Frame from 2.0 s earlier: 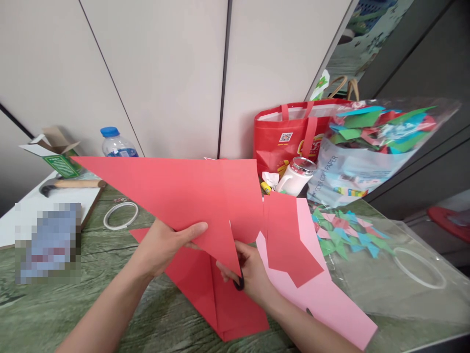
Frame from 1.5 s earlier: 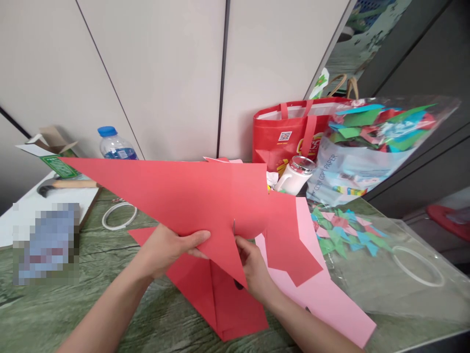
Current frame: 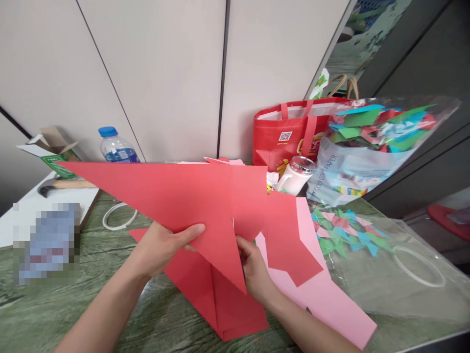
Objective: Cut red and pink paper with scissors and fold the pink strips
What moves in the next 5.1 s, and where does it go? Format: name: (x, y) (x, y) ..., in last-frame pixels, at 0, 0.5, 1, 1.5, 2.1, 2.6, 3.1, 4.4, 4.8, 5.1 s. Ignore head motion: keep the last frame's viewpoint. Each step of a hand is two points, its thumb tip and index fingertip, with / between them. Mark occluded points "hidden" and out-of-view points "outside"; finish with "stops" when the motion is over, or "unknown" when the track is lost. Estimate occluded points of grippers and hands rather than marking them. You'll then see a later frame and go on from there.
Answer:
black-handled scissors: (236, 240) (241, 235) (241, 233) (242, 237) (247, 228) (247, 230) (249, 256) (251, 226) (252, 222) (254, 226)
red paper triangle: (191, 200) (197, 206) (197, 206) (198, 207) (207, 213) (206, 213) (208, 212) (213, 227) (215, 230) (218, 233)
left hand: (204, 223)/(201, 211) (209, 229)/(207, 218) (210, 229)/(208, 217) (211, 230)/(211, 221) (216, 235)/(215, 225) (217, 236)/(216, 226) (203, 222)/(202, 208) (207, 227)/(206, 217) (208, 230)/(208, 218) (210, 232)/(211, 223)
right hand: (217, 262)/(219, 250) (218, 261)/(224, 245) (220, 257)/(222, 245) (220, 257)/(221, 243) (225, 250)/(229, 239) (227, 249)/(229, 244) (231, 249)/(227, 241) (231, 245)/(234, 242) (231, 243)/(233, 235) (234, 240)/(237, 231)

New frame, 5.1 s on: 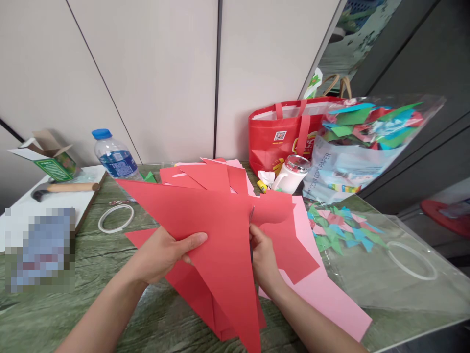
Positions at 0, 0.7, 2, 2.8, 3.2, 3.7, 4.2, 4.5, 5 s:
black-handled scissors: (250, 226) (253, 219) (248, 223) (278, 214) (291, 209) (269, 207) (245, 221) (250, 221) (214, 266)
red paper triangle: (214, 233) (217, 235) (213, 191) (240, 178) stops
pointed red paper sheet with crease: (195, 290) (195, 290) (195, 290) (195, 290) (192, 275) (225, 193) (171, 169) (172, 172) (120, 159)
rectangular red paper strip: hidden (269, 205) hidden hidden (276, 232) stops
left hand: (205, 233)/(207, 224) (208, 235)/(209, 227) (199, 225)/(193, 197) (148, 252)/(169, 226) (155, 227)/(150, 231) (145, 193)/(136, 174) (193, 211)/(194, 221) (200, 225)/(189, 232) (192, 215)/(191, 218)
right hand: (230, 240)/(233, 231) (235, 241)/(236, 235) (230, 223)/(236, 220) unknown

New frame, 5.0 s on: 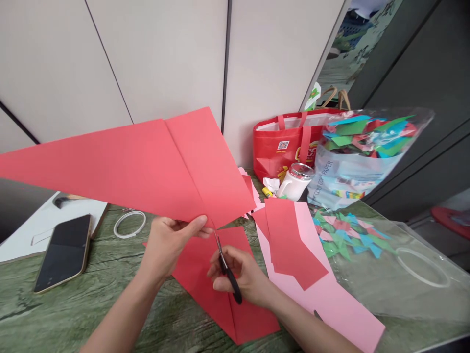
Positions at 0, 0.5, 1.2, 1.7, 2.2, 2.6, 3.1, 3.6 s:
black-handled scissors: (227, 268) (234, 267) stops
pointed red paper sheet with crease: (158, 169) (181, 178) (180, 179) (180, 179) (179, 180) (179, 180) (179, 179) (188, 183)
left hand: (207, 218)/(205, 221) (219, 228)/(218, 231) (222, 232)/(220, 235) (222, 231)/(220, 235) (223, 230)/(222, 234) (223, 231)/(222, 236) (224, 232)/(223, 239) (228, 238)/(229, 242)
right hand: (212, 286)/(213, 265) (222, 283)/(218, 263) (223, 283)/(219, 260) (223, 282)/(219, 261) (222, 283)/(220, 263) (221, 280)/(221, 265) (219, 277)/(220, 265) (219, 281)/(228, 265)

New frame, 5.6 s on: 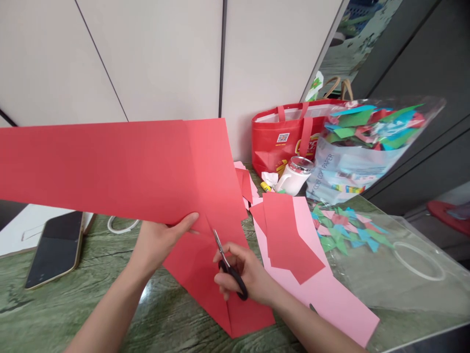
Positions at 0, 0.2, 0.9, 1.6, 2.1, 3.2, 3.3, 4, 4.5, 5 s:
black-handled scissors: (228, 266) (229, 268) (227, 268) (234, 264) (234, 266) (235, 265) (235, 266) (236, 263) stops
pointed red paper sheet with crease: (151, 171) (156, 173) (173, 179) (181, 185) (181, 186) (182, 187) (182, 187) (184, 188) (190, 192) (190, 192)
right hand: (214, 281)/(217, 266) (218, 287)/(212, 243) (217, 291)/(211, 236) (219, 279)/(220, 262) (215, 274)/(222, 264) (216, 271)/(222, 262) (216, 269)/(222, 262) (216, 267)/(222, 259) (216, 273)/(221, 251) (216, 272)/(224, 256)

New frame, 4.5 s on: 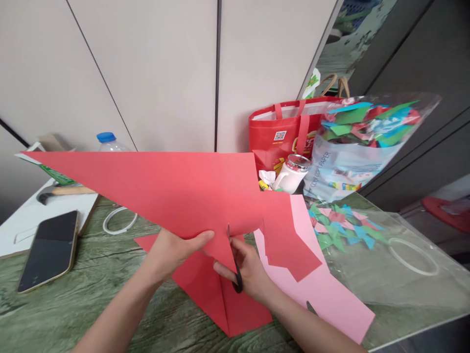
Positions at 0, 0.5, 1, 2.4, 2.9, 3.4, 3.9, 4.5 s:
black-handled scissors: (235, 261) (236, 261) (236, 259) (238, 252) (239, 250) (239, 250) (237, 240) (238, 237)
pointed red paper sheet with crease: (185, 191) (185, 191) (185, 191) (193, 194) (193, 194) (197, 195) (200, 203) (201, 203)
left hand: (211, 228)/(206, 210) (212, 228)/(206, 211) (213, 228)/(207, 214) (212, 229)/(212, 220) (213, 229)/(214, 221) (200, 222)/(200, 209) (205, 227)/(203, 213) (206, 227)/(205, 214)
right hand: (212, 273)/(217, 250) (212, 273)/(221, 256) (213, 269)/(222, 258) (217, 260)/(226, 250) (222, 255)/(226, 252) stops

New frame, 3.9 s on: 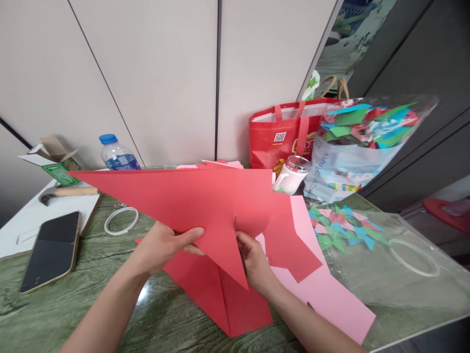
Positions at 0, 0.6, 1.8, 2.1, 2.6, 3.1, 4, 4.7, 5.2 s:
black-handled scissors: (238, 240) (238, 238) (240, 233) (240, 226) (240, 226) (246, 255) (244, 226) stops
pointed red paper sheet with crease: (201, 204) (202, 204) (208, 211) (210, 213) (210, 212) (212, 211) (214, 223) (214, 223) (216, 226)
left hand: (206, 228)/(204, 214) (207, 228)/(206, 215) (201, 227)/(200, 214) (203, 228)/(201, 213) (203, 229)/(201, 214) (195, 223)/(196, 210) (197, 230)/(199, 212) (198, 230)/(199, 214) (191, 225)/(191, 208)
right hand: (217, 257)/(222, 243) (219, 255)/(223, 245) (220, 254)/(223, 239) (221, 254)/(226, 238) (221, 254)/(227, 244) (226, 246)/(223, 243) stops

